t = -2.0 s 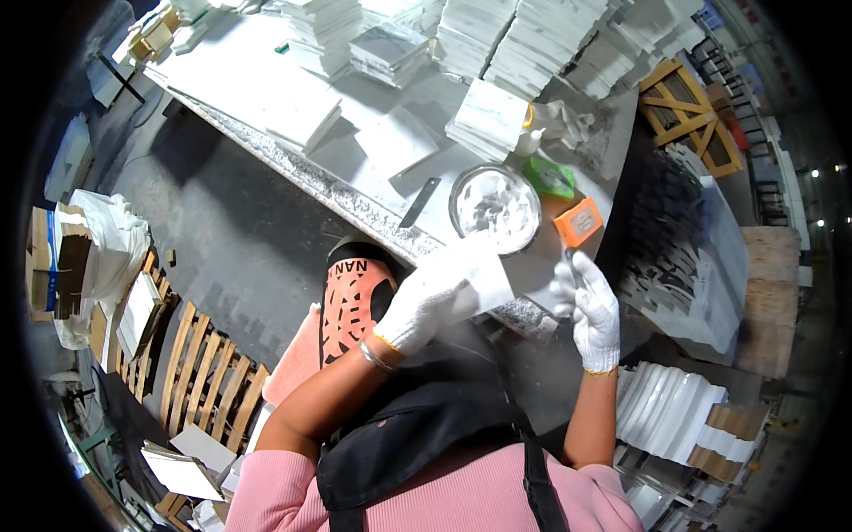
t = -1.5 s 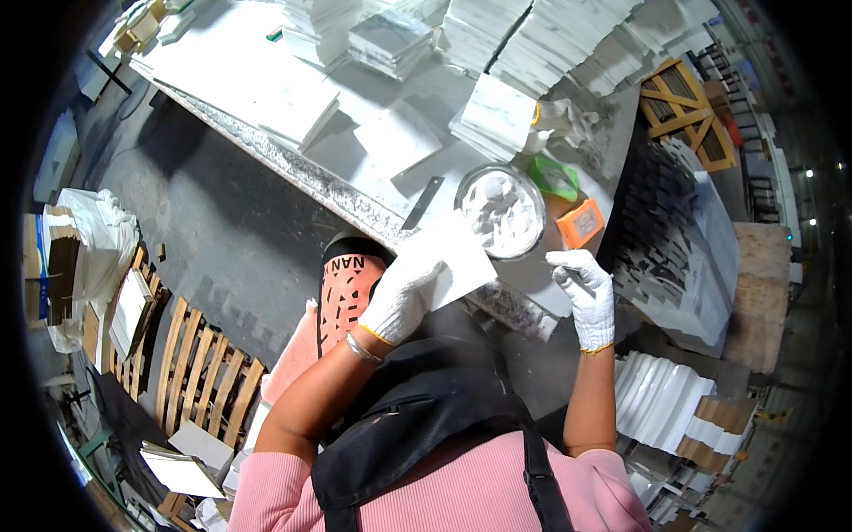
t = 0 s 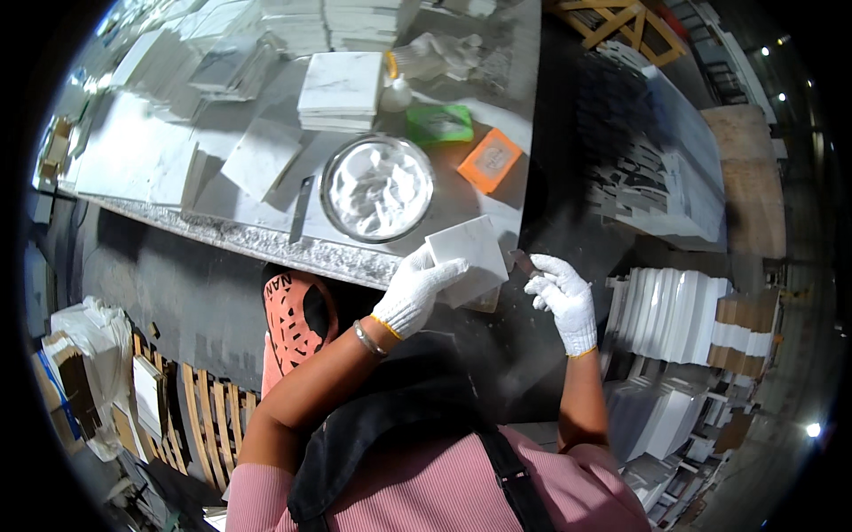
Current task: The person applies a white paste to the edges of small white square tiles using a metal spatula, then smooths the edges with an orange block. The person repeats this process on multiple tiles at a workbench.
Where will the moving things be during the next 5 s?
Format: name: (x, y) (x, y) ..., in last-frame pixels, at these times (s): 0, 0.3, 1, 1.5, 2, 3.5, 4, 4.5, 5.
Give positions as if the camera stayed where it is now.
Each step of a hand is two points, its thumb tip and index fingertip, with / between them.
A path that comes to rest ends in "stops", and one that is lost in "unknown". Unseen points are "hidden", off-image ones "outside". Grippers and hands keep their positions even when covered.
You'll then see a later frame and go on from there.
white square marble tile: (467, 261) (469, 249) (469, 253) (468, 253) (469, 251) (471, 251) (471, 254) (459, 282) (396, 269)
flat metal spatula blade: (524, 263) (516, 261) (500, 259) (500, 256) (501, 251) (523, 259) (509, 271) (491, 297) (455, 255)
left hand: (461, 264)/(465, 243) (463, 271)/(431, 215) (457, 296)/(445, 234) (459, 294)/(446, 235) (461, 293)/(448, 235) (451, 290)/(429, 241) (467, 294)/(457, 224) (445, 325)/(441, 262) (387, 288)/(394, 258)
right hand: (536, 283)/(534, 260) (528, 277)/(525, 256) (513, 276)/(512, 255) (515, 272)/(510, 252) (513, 271)/(511, 253) (530, 280)/(530, 267) (515, 285)/(510, 279) (495, 301)/(489, 295) (427, 299)/(419, 287)

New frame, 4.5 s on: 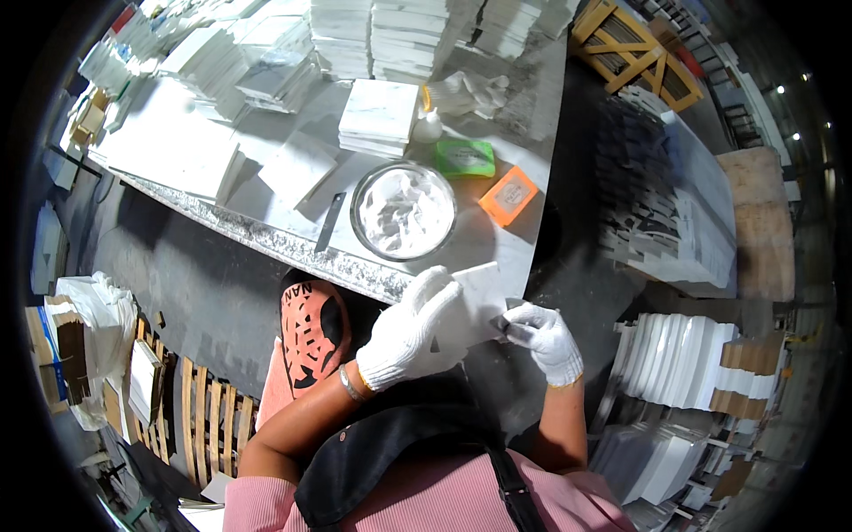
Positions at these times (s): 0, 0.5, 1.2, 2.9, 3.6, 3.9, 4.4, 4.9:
white square marble tile: (471, 305) (413, 287) (390, 281) stops
flat metal spatula blade: (499, 323) (469, 280) (425, 219) (429, 234) (409, 213) (425, 226) (429, 228) (427, 239)
left hand: (454, 346)/(457, 283) (403, 303)/(411, 278) (370, 280)/(391, 268) (372, 278)/(389, 260) (373, 276)/(385, 258) (373, 282)/(382, 268) stops
right hand: (503, 328)/(498, 322) (439, 318)/(433, 306) (449, 223)/(445, 212) (450, 242)/(447, 227) (437, 224)/(432, 212) (445, 228)/(440, 218) (454, 235)/(449, 219) (451, 244)/(446, 231)

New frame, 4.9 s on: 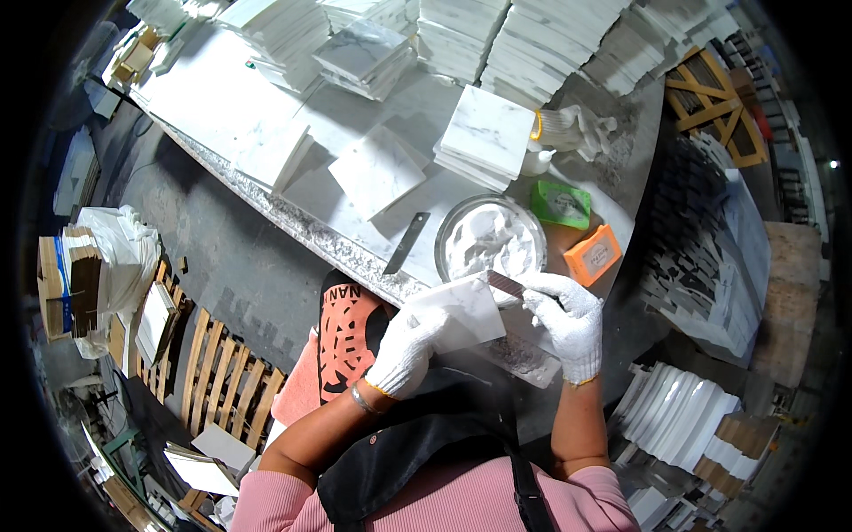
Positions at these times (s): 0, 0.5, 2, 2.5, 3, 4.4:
flat metal spatula blade: (507, 285) (521, 273) stops
small white squeeze bottle: (537, 162) (537, 162) (535, 295) stops
right hand: (529, 296)/(528, 281) (545, 278)/(542, 265) (543, 306)/(547, 277) (542, 306)/(544, 281) (540, 306)/(544, 278) (548, 301)/(549, 275)

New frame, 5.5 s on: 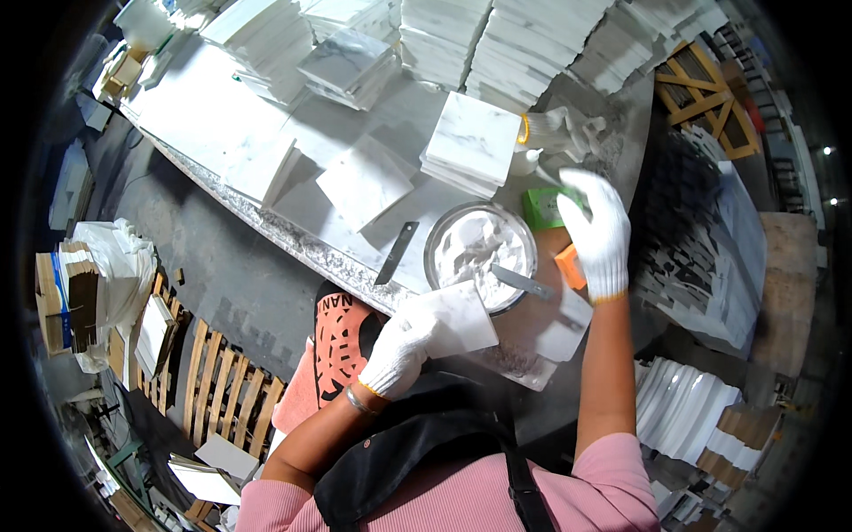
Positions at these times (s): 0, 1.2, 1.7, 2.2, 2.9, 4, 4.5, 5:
flat metal spatula blade: (520, 282) (509, 281) (505, 288) (510, 283) (510, 299) (520, 270) stops
small white squeeze bottle: (526, 162) (526, 162) (526, 162) (526, 162) (526, 162) (561, 259) (528, 304) (527, 304)
right hand: (563, 202)/(568, 175) (536, 293)/(532, 277) (534, 303)/(533, 285) (542, 299)/(540, 282) (543, 312)/(541, 295) (550, 275)/(555, 246) (525, 316)/(526, 292) (525, 315)/(524, 291)

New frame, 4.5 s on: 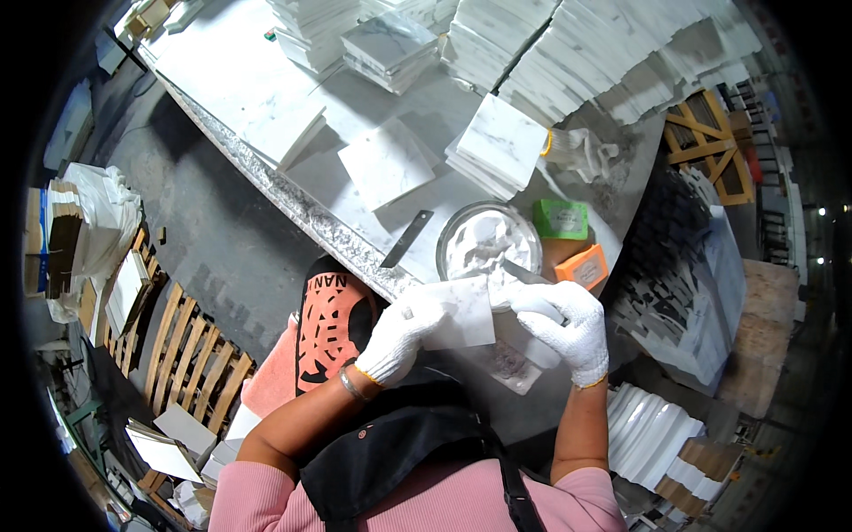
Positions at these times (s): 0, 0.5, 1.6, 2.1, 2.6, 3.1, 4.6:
small white squeeze bottle: (532, 306) (532, 305) (533, 304) (533, 305) (537, 302) (579, 221) (544, 168)
right hand: (525, 318)/(530, 296) (526, 317)/(528, 294) (527, 316)/(528, 294) (531, 316)/(529, 293) (533, 313)/(533, 291) (573, 232)/(584, 205) (534, 283)/(532, 267)

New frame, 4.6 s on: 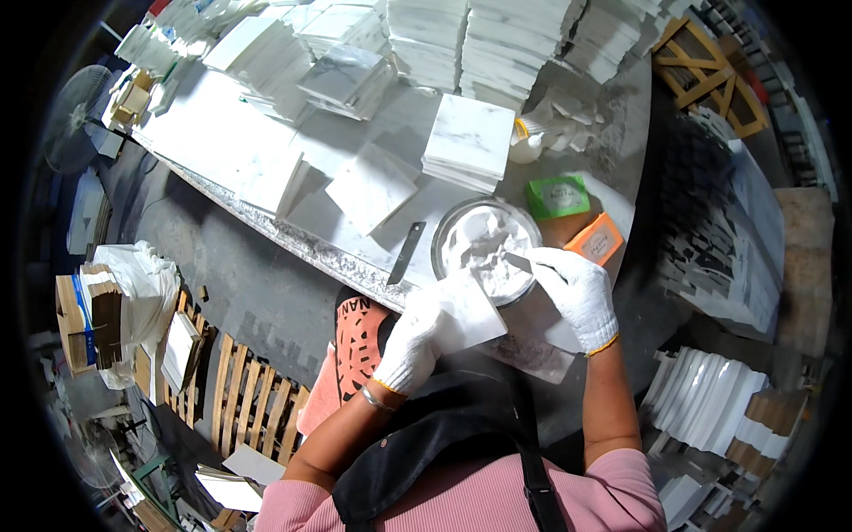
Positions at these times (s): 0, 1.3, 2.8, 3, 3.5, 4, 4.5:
white square marble tile: (463, 313) (452, 311) (558, 321) (558, 313) stops
flat metal spatula blade: (520, 263) (514, 265) (594, 334) (592, 336) (584, 328) stops
left hand: (437, 312)/(448, 285) (434, 312)/(437, 289) (536, 359)/(558, 300) (532, 352)/(559, 294) stops
right hand: (541, 269)/(536, 253) (539, 280)/(534, 264) (597, 356)/(601, 334) (595, 356)/(599, 334) (589, 346)/(594, 327) (588, 357)/(594, 332) (582, 355)/(592, 329)

